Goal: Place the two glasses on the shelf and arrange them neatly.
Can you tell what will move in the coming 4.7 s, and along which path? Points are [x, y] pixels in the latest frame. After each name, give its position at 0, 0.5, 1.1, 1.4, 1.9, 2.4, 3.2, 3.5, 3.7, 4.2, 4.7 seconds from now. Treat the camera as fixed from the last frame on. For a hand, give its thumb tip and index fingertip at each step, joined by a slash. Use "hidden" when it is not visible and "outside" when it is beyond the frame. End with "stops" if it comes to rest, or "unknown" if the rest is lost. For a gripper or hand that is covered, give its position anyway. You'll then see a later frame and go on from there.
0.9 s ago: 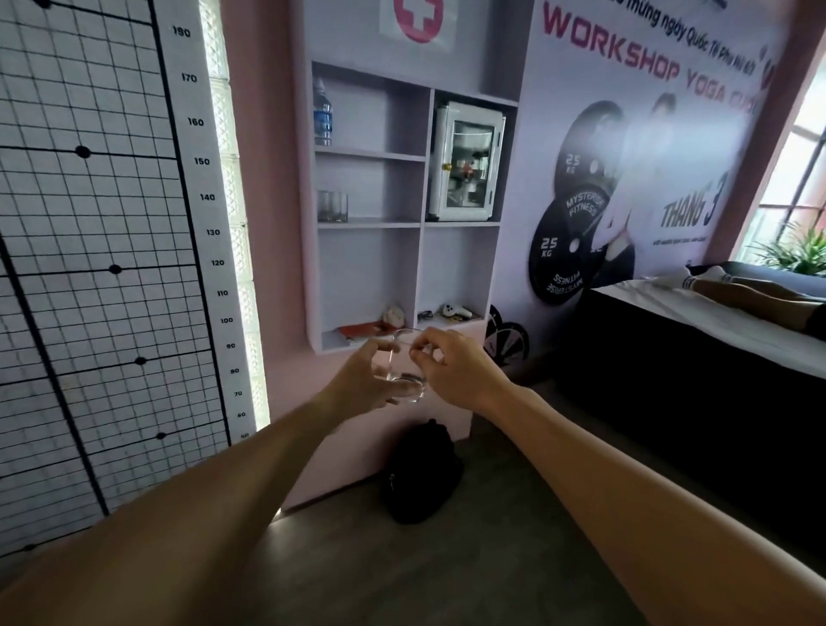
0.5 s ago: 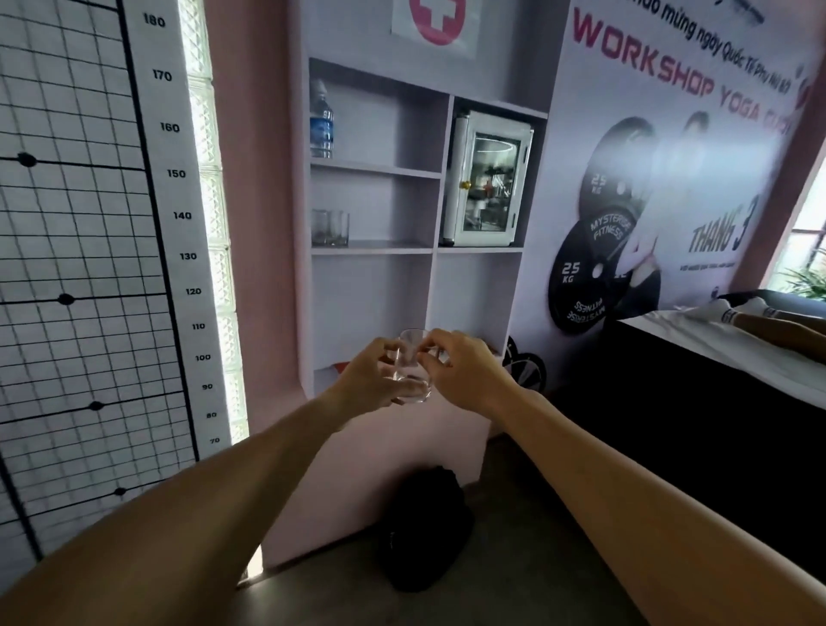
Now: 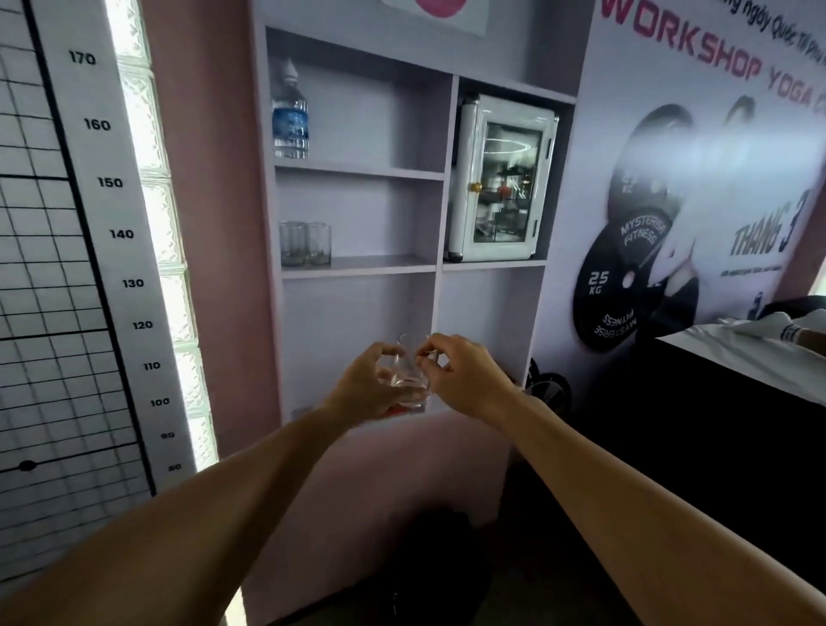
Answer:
clear drinking glass: [409, 373] [405, 295] [366, 249] [358, 244] [352, 239] [355, 235] stops
clear drinking glass: [319, 244] [319, 244] [319, 244] [319, 244] [319, 244] [319, 244] [319, 244] [320, 243] [325, 243] [367, 244] [367, 239]
left hand: [422, 393]/[404, 354] [412, 317]/[391, 292] [377, 261]/[355, 242] [370, 250]/[346, 241] [351, 248]/[344, 255] [355, 248]/[349, 250] [335, 250]/[326, 265] [328, 248]/[322, 252] [341, 248]/[327, 249] [376, 248]/[366, 248] [373, 246]/[368, 240]
right hand: [424, 353]/[417, 358] [412, 287]/[406, 289] [369, 242]/[365, 245] [361, 236]/[357, 238] [357, 242]/[352, 223] [360, 233]/[352, 223] [344, 233]/[337, 223] [329, 233]/[323, 229] [337, 234]/[336, 233] [376, 233]/[372, 229] [380, 232]/[377, 223]

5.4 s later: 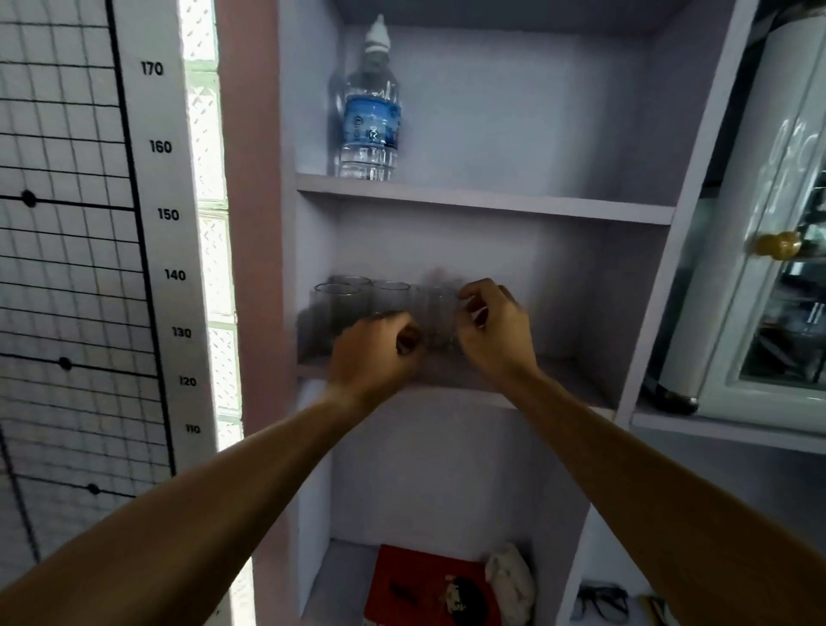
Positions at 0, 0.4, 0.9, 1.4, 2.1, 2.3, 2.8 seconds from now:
clear drinking glass: [336, 318] [332, 318] [380, 319] [508, 345] [526, 330] [518, 328] [519, 325]
left hand: [421, 340]/[409, 342] [323, 328]/[318, 334] [395, 340]/[370, 331] [511, 356]/[491, 345] [531, 359]/[519, 343] [523, 358]/[515, 341] [436, 343]/[420, 297]
right hand: [457, 312]/[451, 299] [350, 303]/[340, 291] [398, 308]/[398, 305] [517, 325]/[512, 319] [558, 336]/[542, 301] [549, 334]/[532, 300] [479, 339]/[486, 292]

